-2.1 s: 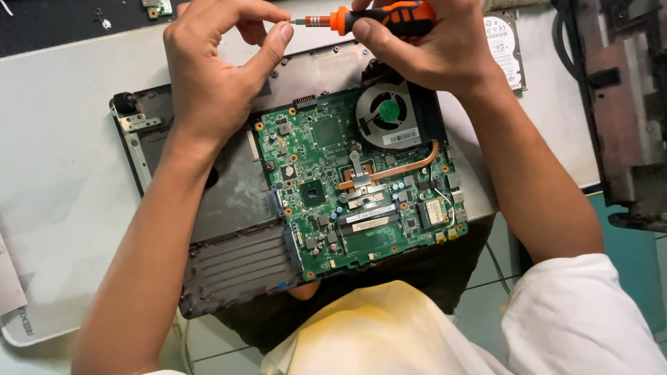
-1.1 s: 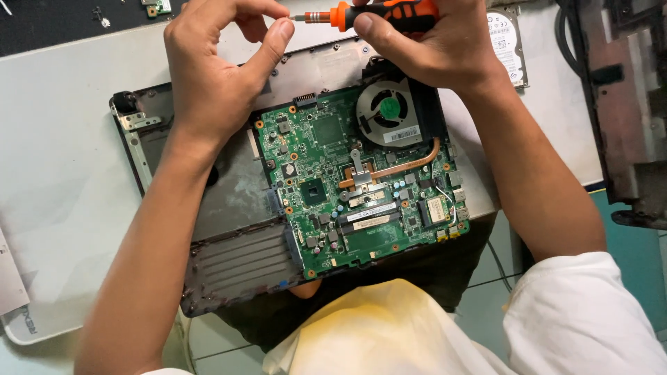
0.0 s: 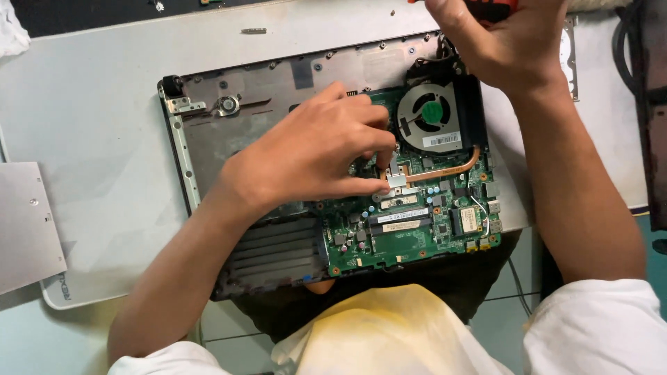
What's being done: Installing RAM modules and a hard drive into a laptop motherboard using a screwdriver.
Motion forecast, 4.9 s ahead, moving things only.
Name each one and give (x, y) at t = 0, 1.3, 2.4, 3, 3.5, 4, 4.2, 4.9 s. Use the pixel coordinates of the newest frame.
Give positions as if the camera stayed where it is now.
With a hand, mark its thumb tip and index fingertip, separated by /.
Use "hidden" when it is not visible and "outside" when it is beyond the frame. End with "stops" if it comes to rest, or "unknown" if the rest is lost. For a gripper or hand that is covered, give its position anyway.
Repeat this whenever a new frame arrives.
orange and black screwdriver: (485, 7) outside outside outside outside (416, 20) (411, 17) (403, 28)
left hand: (381, 187)/(372, 168) (411, 144)/(427, 82) outside/(530, 371) (424, 241)/(463, 215) outside (330, 33)/(334, 28) (337, 41)/(332, 18) (321, 32)/(320, 28)
right hand: outside/(463, 11) outside outside outside outside (408, 26)/(416, 2) (403, 25)/(408, 6) (392, 35)/(397, 13)

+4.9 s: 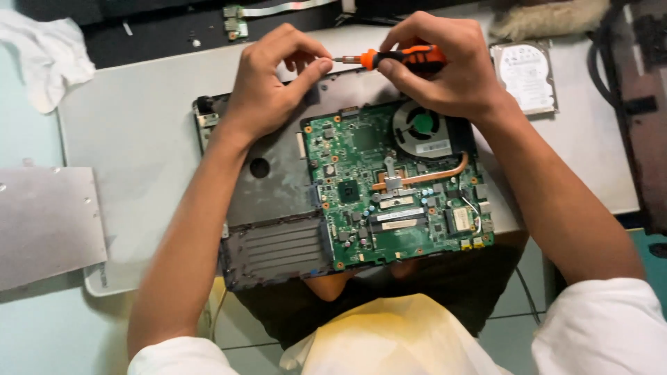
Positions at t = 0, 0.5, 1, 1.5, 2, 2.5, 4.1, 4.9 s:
orange and black screwdriver: (394, 59) outside outside outside (464, 9) (375, 80) (379, 71) (379, 71)
green RAM module: hidden outside outside outside hidden hidden hidden (386, 209)
left hand: (326, 65)/(325, 62) (317, 51)/(318, 45) outside outside (178, 59)/(184, 91) (168, 78)/(178, 82) (150, 35)/(164, 55) (350, 246)/(351, 234)
right hand: (386, 66)/(388, 48) outside outside outside (458, 8)/outside (387, 75)/(372, 57) unknown

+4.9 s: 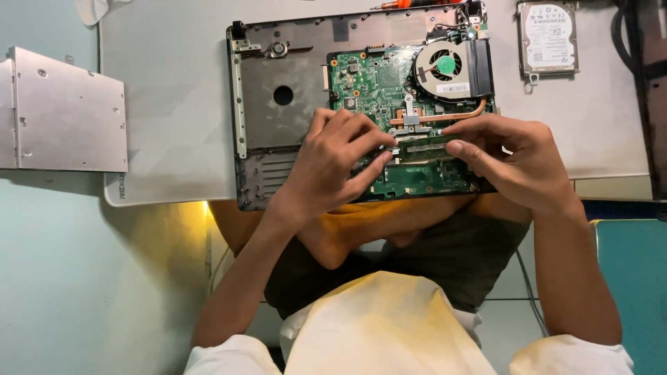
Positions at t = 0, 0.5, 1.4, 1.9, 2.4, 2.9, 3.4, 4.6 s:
green RAM module: (422, 149) (425, 157) (441, 159) (433, 155) (430, 162) (427, 166) stops
left hand: (388, 153)/(391, 142) (401, 179)/(396, 161) (423, 182)/(425, 169) (416, 173)/(417, 162) (411, 181)/(413, 170) (407, 185)/(411, 171) (404, 184)/(408, 174) (402, 186)/(405, 170)
right hand: (451, 155)/(447, 138) (450, 161)/(453, 154) (471, 157)/(466, 153) (466, 169)/(458, 163) (461, 171)/(454, 165) (457, 175)/(453, 168) (461, 178)/(451, 171) (452, 176)/(447, 169)

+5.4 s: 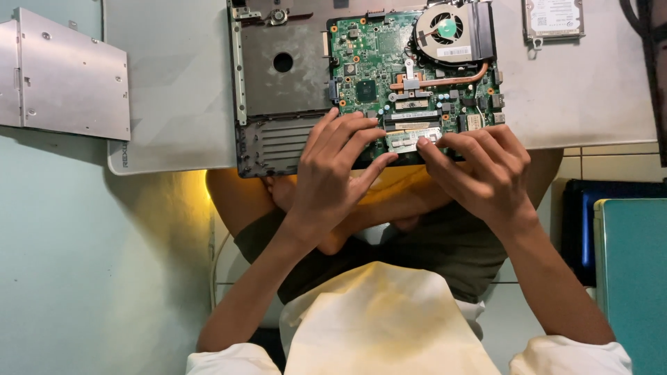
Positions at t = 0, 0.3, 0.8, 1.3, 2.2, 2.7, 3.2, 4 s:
right hand: (429, 152)/(425, 146) (428, 150)/(425, 144) (430, 148)/(423, 150) (430, 148)/(423, 143) (425, 131)/(415, 124) (426, 144)/(416, 134) (424, 150)/(412, 136) (433, 153)/(422, 135)

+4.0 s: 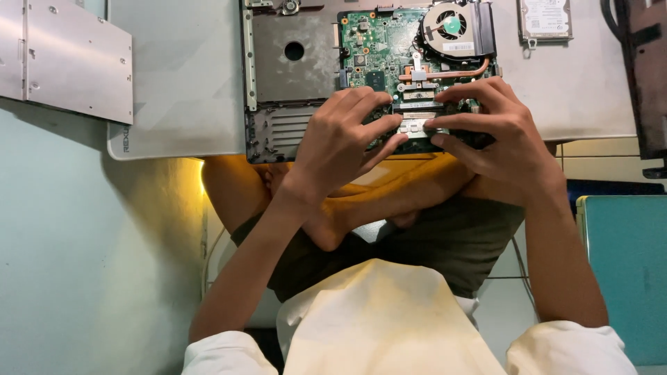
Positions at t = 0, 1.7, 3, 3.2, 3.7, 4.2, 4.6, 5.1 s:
blue RAM module: hidden hidden (417, 100) (443, 116) (411, 117) (412, 118) stops
left hand: (402, 130)/(393, 117) (395, 118)/(395, 93) (404, 130)/(404, 92) (405, 132)/(405, 93) (406, 136)/(408, 102) (403, 128)/(403, 110) stops

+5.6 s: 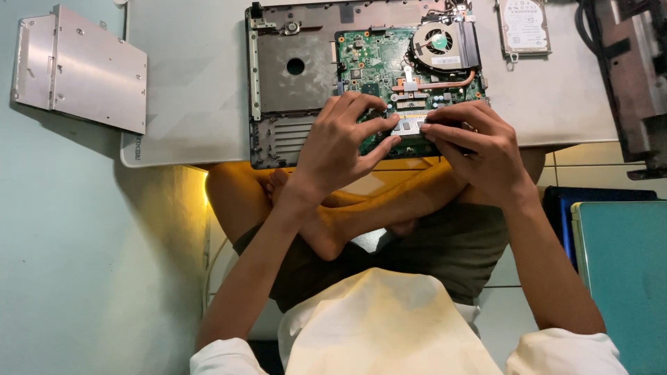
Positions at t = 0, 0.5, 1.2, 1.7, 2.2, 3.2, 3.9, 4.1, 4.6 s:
left hand: (395, 135)/(396, 122) (388, 131)/(394, 123) (398, 145)/(394, 120) (391, 133)/(389, 122) (389, 135)/(390, 119) (389, 135)/(388, 104) (388, 136)/(382, 108) (388, 133)/(383, 112) (387, 135)/(388, 121)
right hand: (430, 132)/(423, 127) (435, 129)/(424, 121) (427, 131)/(419, 119) (427, 124)/(421, 116) (419, 130)/(412, 125) (418, 144)/(417, 112) (416, 145)/(413, 120) (417, 144)/(413, 122) (422, 145)/(412, 132)

